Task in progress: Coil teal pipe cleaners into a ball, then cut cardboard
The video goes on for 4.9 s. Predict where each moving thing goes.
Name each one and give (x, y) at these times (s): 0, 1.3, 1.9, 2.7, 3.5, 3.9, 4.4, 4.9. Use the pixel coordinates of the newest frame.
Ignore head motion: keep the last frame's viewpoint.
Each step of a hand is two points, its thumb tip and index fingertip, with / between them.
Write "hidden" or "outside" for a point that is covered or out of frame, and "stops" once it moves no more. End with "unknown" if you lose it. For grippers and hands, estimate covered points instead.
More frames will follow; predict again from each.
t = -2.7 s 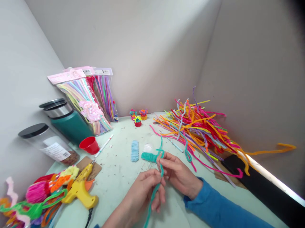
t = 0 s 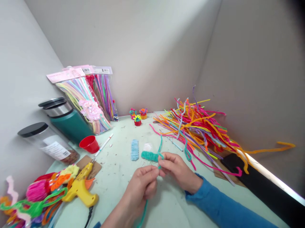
long teal pipe cleaner: (147, 200) (157, 168) (157, 166) (162, 167) (160, 169) (161, 165) (161, 165) (177, 161)
left hand: (159, 169)/(163, 176) (159, 166)/(162, 172) (157, 164)/(160, 170) (162, 169)/(164, 179) (160, 169)/(161, 175) (161, 168)/(163, 177) (161, 167)/(165, 176) (175, 182)/(178, 196)
right hand: (159, 161)/(162, 167) (163, 154)/(163, 156) (165, 151)/(162, 151) (162, 152)/(164, 163) (157, 161)/(162, 170) (159, 156)/(163, 165) (161, 152)/(162, 161) (181, 134)/(180, 140)

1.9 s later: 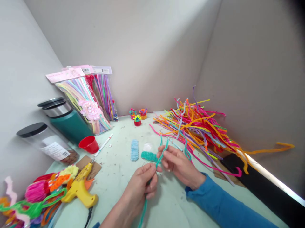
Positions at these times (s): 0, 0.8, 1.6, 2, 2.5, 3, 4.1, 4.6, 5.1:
long teal pipe cleaner: (157, 167) (162, 168) (160, 169) (161, 166) (161, 165) (177, 161) (163, 143) stops
left hand: (157, 164)/(160, 171) (162, 169)/(164, 180) (160, 170)/(160, 176) (161, 168)/(163, 177) (161, 168)/(165, 176) (175, 183)/(178, 197) (154, 162)/(154, 168) stops
right hand: (164, 151)/(162, 152) (162, 152)/(164, 164) (157, 162)/(161, 170) (159, 156)/(163, 165) (161, 152)/(162, 162) (180, 134)/(180, 141) (158, 162)/(160, 165) (154, 158)/(154, 161) (155, 157)/(156, 163)

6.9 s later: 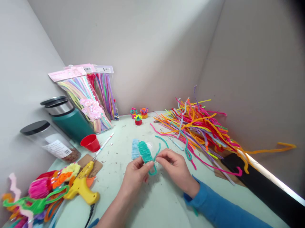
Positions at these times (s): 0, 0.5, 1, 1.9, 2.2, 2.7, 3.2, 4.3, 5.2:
teal woven pipe cleaner piece: (146, 155) (149, 155) (149, 155) (157, 148) (153, 151) (153, 153) (155, 152) (156, 153) (151, 154)
left hand: (153, 161)/(153, 165) (154, 163)/(153, 167) (154, 164)/(153, 170) (156, 163)/(154, 167) (155, 159)/(153, 161) (155, 161)/(156, 171) (155, 162)/(157, 171) (156, 163)/(154, 168) (152, 160)/(153, 165)
right hand: (158, 158)/(158, 161) (158, 159)/(156, 160) (157, 160)/(157, 157) (162, 153)/(161, 158) (158, 156)/(158, 163) (156, 159)/(159, 167) (155, 160)/(158, 166) (155, 165)/(158, 168) (157, 156)/(156, 159)

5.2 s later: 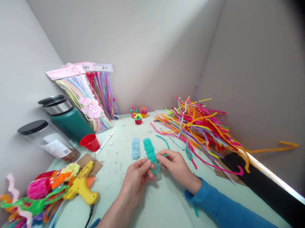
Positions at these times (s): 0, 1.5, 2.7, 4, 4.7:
teal woven pipe cleaner piece: (151, 153) (142, 157) (147, 156) (151, 154) (154, 152)
right hand: (157, 156)/(156, 159) (161, 153)/(160, 153) (157, 161)/(154, 160) (157, 159)/(158, 166) (156, 160)/(159, 165)

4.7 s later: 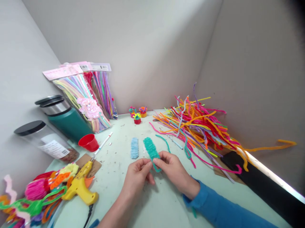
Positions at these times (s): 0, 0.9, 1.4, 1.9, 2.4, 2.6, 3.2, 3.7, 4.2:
left hand: (154, 161)/(154, 168) (156, 162)/(153, 166) (158, 165)/(159, 159) (155, 162)/(152, 165) (155, 161)/(151, 163) (153, 160)/(151, 162) (154, 162)/(153, 161) (156, 164)/(156, 166) (155, 161)/(155, 167)
right hand: (154, 160)/(158, 165) (154, 158)/(159, 165) (159, 155)/(162, 161) (155, 159)/(157, 167) (156, 159)/(158, 165) (156, 159)/(159, 166) (155, 159)/(156, 162) stops

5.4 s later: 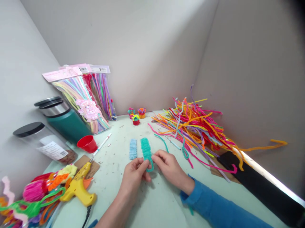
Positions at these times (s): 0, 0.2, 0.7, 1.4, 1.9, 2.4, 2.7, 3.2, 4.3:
teal woven pipe cleaner piece: (147, 153) (142, 152) (143, 154) (147, 158) (150, 161) (146, 158) (141, 153) (144, 155) (143, 152)
long teal pipe cleaner: (164, 142) (164, 142) (175, 168) (155, 142) (172, 151) (170, 154) (161, 142) (166, 145) (175, 153)
left hand: (150, 160)/(149, 166) (146, 158)/(143, 164) (147, 160)/(144, 165) (153, 165)/(154, 171) (156, 170)/(153, 178) (150, 167)/(146, 174) (148, 162)/(145, 168) (149, 163)/(147, 169) (149, 160)/(147, 164)
right hand: (155, 155)/(155, 163) (167, 143)/(166, 145) (180, 171)/(184, 177) (154, 152)/(155, 156) (190, 127)/(188, 127) (194, 127)/(190, 129) (188, 128)/(184, 127) (153, 164)/(148, 166) (155, 161)/(151, 163)

